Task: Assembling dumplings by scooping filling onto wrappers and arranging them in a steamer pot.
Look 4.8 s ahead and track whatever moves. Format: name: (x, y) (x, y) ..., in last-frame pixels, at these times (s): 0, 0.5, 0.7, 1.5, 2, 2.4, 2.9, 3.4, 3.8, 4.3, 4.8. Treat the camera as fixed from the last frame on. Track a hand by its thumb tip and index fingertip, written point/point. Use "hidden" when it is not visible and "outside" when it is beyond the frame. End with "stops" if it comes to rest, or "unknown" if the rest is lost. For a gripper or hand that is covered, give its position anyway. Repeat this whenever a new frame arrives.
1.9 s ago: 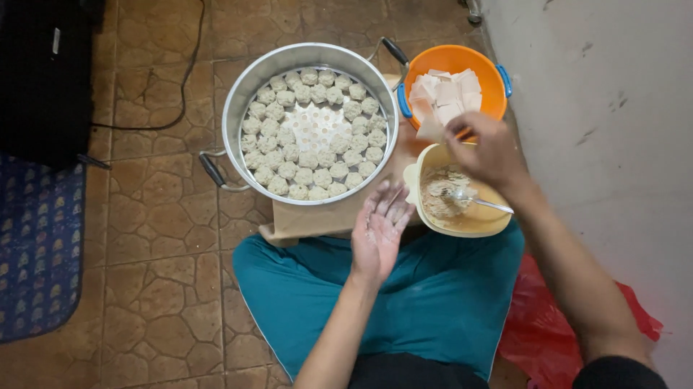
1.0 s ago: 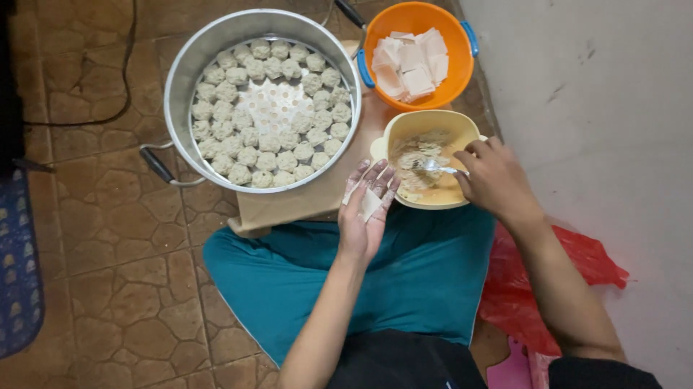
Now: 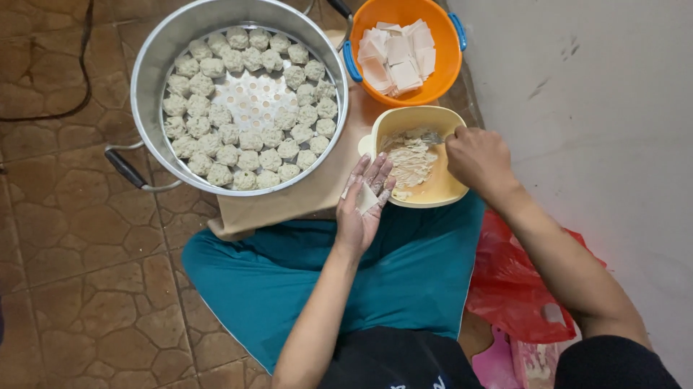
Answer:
metal fork: (440, 138) (427, 140) (428, 139) (394, 202) (406, 195) (403, 207) (402, 207) (416, 220) (422, 207) (410, 200) (455, 147)
square dumpling wrapper: (365, 198) (365, 198) (363, 197) (369, 213) (377, 203) (372, 213) (378, 220) (377, 230) (369, 211) (373, 213) (368, 180)
left hand: (362, 178)/(368, 156) (361, 179)/(367, 155) (359, 177)/(369, 156) (321, 178)/(386, 166) (365, 202)/(377, 183) (362, 203)/(376, 195) (368, 213)/(390, 201) (364, 222)/(384, 218) (358, 211)/(371, 195) (365, 191)/(380, 173) (352, 156)/(369, 151)
right hand: (454, 150)/(459, 150) (439, 143)/(440, 145) (442, 141)/(439, 139) (423, 201)/(403, 197) (436, 191)/(421, 189) (436, 193)/(419, 199) (431, 194)/(416, 201) (452, 198)/(433, 214) (459, 199)/(440, 201) (450, 193)/(428, 197) (481, 158)/(477, 157)

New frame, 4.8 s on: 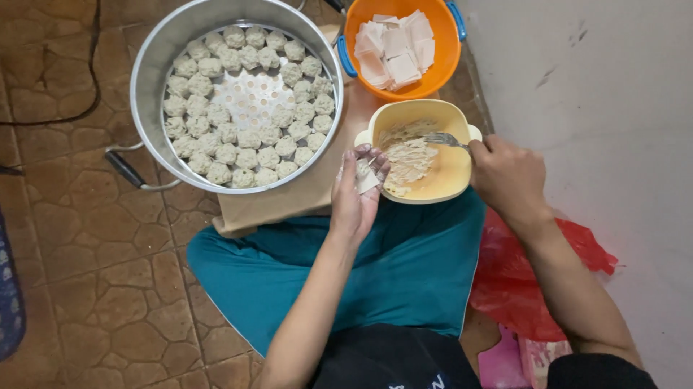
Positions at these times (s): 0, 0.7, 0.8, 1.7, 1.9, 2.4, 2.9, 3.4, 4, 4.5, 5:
metal fork: (453, 142) (429, 128) (425, 130) (438, 135) (426, 140) (439, 133) (441, 142) (447, 140) (390, 201) (414, 200) (408, 206)
square dumpling wrapper: (365, 177) (361, 179) (361, 179) (360, 178) (360, 177) (359, 178) (361, 179) (359, 176) (365, 198) (362, 205) (363, 208)
left hand: (349, 153)/(366, 148) (333, 164)/(362, 154) (333, 163)/(363, 154) (332, 162)/(362, 152) (332, 162)/(364, 151) (331, 162)/(363, 150) (332, 164)/(363, 151) (334, 156)/(361, 143) (335, 172)/(368, 153) (344, 183)/(354, 161) (343, 183)/(358, 176)
right hand: (481, 153)/(477, 152) (446, 141)/(448, 145) (441, 142)/(443, 145) (457, 142)/(467, 146) (445, 142)/(453, 146) (457, 135)/(466, 140) (460, 148)/(466, 149) (464, 140)/(461, 139) (427, 195)/(402, 195) (457, 193)/(431, 196) (455, 200)/(427, 203)

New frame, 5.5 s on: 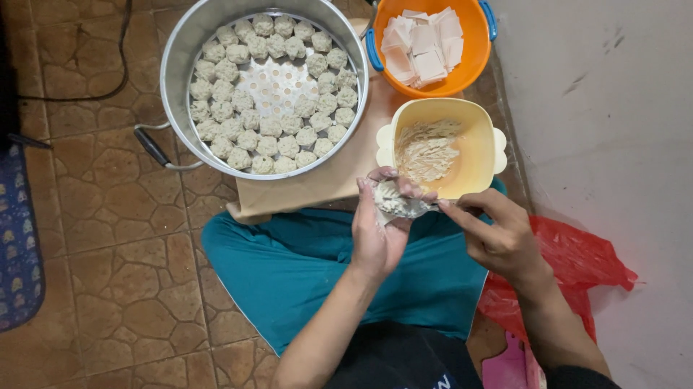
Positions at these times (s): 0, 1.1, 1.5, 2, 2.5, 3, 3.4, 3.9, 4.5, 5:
square dumpling wrapper: (387, 202) (382, 197) (380, 198) (376, 209) (376, 205) (373, 207) (379, 202) (378, 202) (380, 201) (383, 204)
left hand: (361, 180)/(392, 174) (367, 179)/(379, 162) (347, 166)/(387, 146) (375, 181)/(370, 156) (362, 172)/(395, 157) (367, 174)/(367, 159) (368, 176)/(390, 160) (364, 173)/(384, 160) (368, 174)/(385, 163) (376, 174)/(390, 166)
right hand: (470, 203)/(440, 203) (479, 207)/(447, 202) (478, 196)/(450, 195) (479, 205)/(452, 203) (475, 200)/(446, 205) (479, 222)/(453, 210) (478, 202)/(447, 205) (471, 208)/(445, 203) (478, 210)/(452, 200) (479, 201)/(451, 199)

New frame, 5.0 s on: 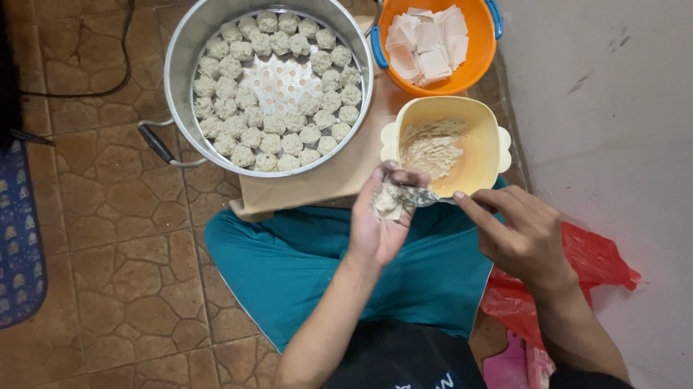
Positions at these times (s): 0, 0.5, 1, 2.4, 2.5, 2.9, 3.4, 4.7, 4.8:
metal fork: (435, 198) (445, 195) (446, 195) (486, 164) (486, 163) (475, 148) (469, 139) (423, 184) (416, 189)
square dumpling wrapper: (388, 202) (386, 203) (396, 202) (375, 188) (373, 186) (372, 185) (379, 177) (385, 184) (384, 187)
left hand: (380, 172)/(395, 164) (380, 172)/(387, 161) (375, 176)/(418, 160) (357, 166)/(383, 173) (351, 166)/(381, 174) (338, 162)/(386, 171) (364, 158)/(390, 144) (363, 161)/(395, 148) (362, 162)/(396, 151)
right hand: (485, 200)/(456, 197) (486, 200)/(467, 193) (488, 197)/(473, 192) (520, 175)/(512, 167) (510, 167)/(512, 170) (505, 156)/(506, 160) (489, 136)/(495, 144) (465, 203)/(439, 189) (455, 203)/(428, 193)

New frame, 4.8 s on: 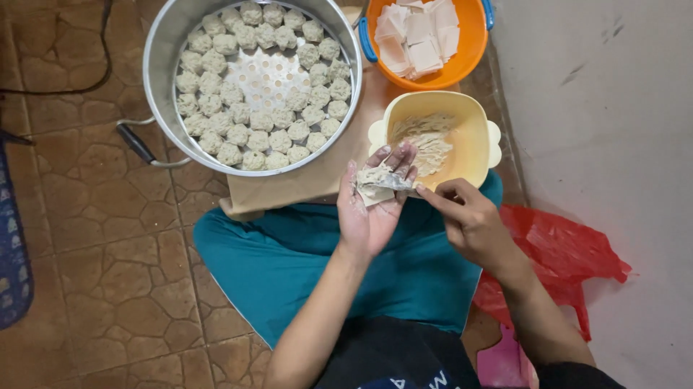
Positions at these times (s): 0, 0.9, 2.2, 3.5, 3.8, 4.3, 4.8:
metal fork: (407, 186) (424, 202) (436, 195) (415, 201) (426, 202) (419, 204) (420, 207)
square dumpling wrapper: (375, 185) (367, 191) (373, 200) (378, 201) (364, 199) (365, 203) (362, 207)
left hand: (352, 160)/(387, 148) (347, 163)/(366, 155) (352, 169)/(367, 157) (358, 171)/(391, 153) (352, 171)/(363, 161) (356, 172)/(369, 158) (356, 180)/(357, 164)
right hand: (447, 200)/(420, 190) (470, 207)/(442, 203) (469, 211)/(461, 195) (464, 200)/(436, 202) (476, 211)/(450, 207) (472, 201)/(440, 206) (472, 214)/(442, 206)

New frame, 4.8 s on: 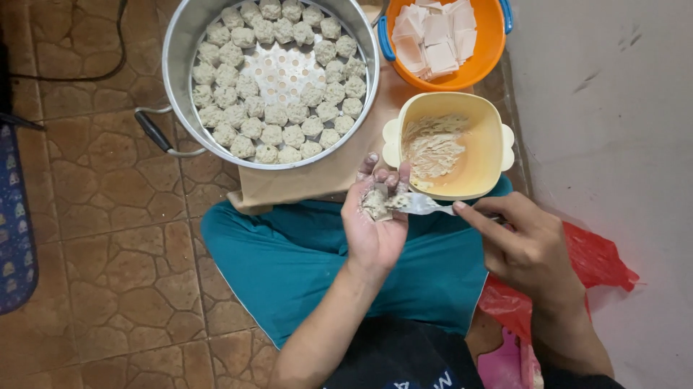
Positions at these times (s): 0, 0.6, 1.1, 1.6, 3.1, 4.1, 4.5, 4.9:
metal fork: (435, 206) (443, 204) (417, 206) (417, 205) (492, 159) (469, 128) (479, 130) (439, 183)
square dumpling wrapper: (376, 204) (382, 203) (382, 207) (383, 207) (377, 193) (389, 182) (388, 178) (388, 186)
left hand: (372, 177)/(373, 161) (379, 172)/(384, 156) (366, 170)/(385, 155) (365, 168)/(385, 155) (361, 156)/(379, 149) (375, 148)/(397, 136) (372, 146)/(396, 134) (359, 152)/(396, 133)
right hand: (488, 215)/(458, 206) (489, 213)/(469, 202) (470, 220)/(437, 211) (472, 222)/(439, 213) (533, 175)/(522, 167) (488, 135)/(492, 140) (505, 133)/(496, 129) (478, 206)/(453, 188)

